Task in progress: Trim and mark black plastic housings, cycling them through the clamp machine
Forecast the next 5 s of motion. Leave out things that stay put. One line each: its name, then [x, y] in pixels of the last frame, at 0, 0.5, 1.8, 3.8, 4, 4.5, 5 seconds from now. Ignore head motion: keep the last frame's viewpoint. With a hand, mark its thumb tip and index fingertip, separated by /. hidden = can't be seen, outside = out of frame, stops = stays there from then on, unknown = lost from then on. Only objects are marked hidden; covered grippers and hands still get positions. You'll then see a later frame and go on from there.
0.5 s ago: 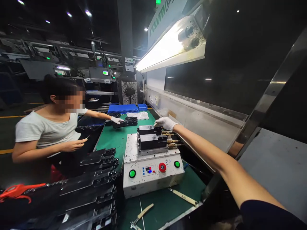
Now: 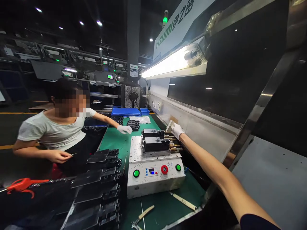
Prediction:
trimming knife with cream handle: [183, 201] [183, 201] outside outside outside outside outside
beige half-round chalk piece: [169, 127] hidden [162, 213] stops
right hand: [165, 126]/[165, 125] [140, 129]/[137, 128] outside outside outside outside outside

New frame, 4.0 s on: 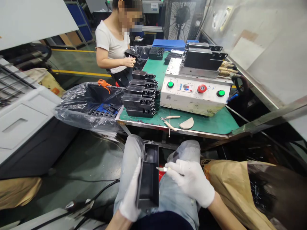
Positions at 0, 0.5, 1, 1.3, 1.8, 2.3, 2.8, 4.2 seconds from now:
black plastic housing: [149, 176] [154, 179] [148, 173] [150, 176] [155, 175] [154, 181] [155, 181] [203, 139]
trimming knife with cream handle: [164, 169] [164, 158] [151, 157] [154, 158] [174, 149] [158, 146] [158, 151] [216, 169]
left hand: [145, 159]/[154, 165] [142, 165]/[146, 163] [142, 162]/[142, 152] [144, 164]/[138, 153] [143, 165]/[145, 157] [143, 165]/[150, 159] [146, 161]/[154, 157] [201, 125]/[204, 131]
right hand: [167, 169]/[171, 176] [168, 158]/[164, 168] [154, 160]/[148, 166] [156, 159]/[152, 170] [178, 152]/[169, 161] [161, 143]/[169, 155] [159, 149]/[168, 159] [226, 169]/[218, 185]

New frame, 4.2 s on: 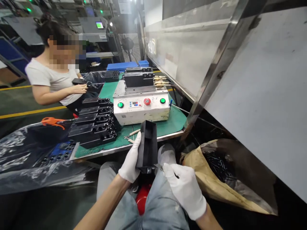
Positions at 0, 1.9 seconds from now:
black plastic housing: [148, 146] [143, 129]
trimming knife with cream handle: [162, 168] [98, 186]
left hand: [144, 134]/[153, 137] [45, 169]/[73, 154]
right hand: [166, 165]/[167, 182] [100, 187]/[98, 186]

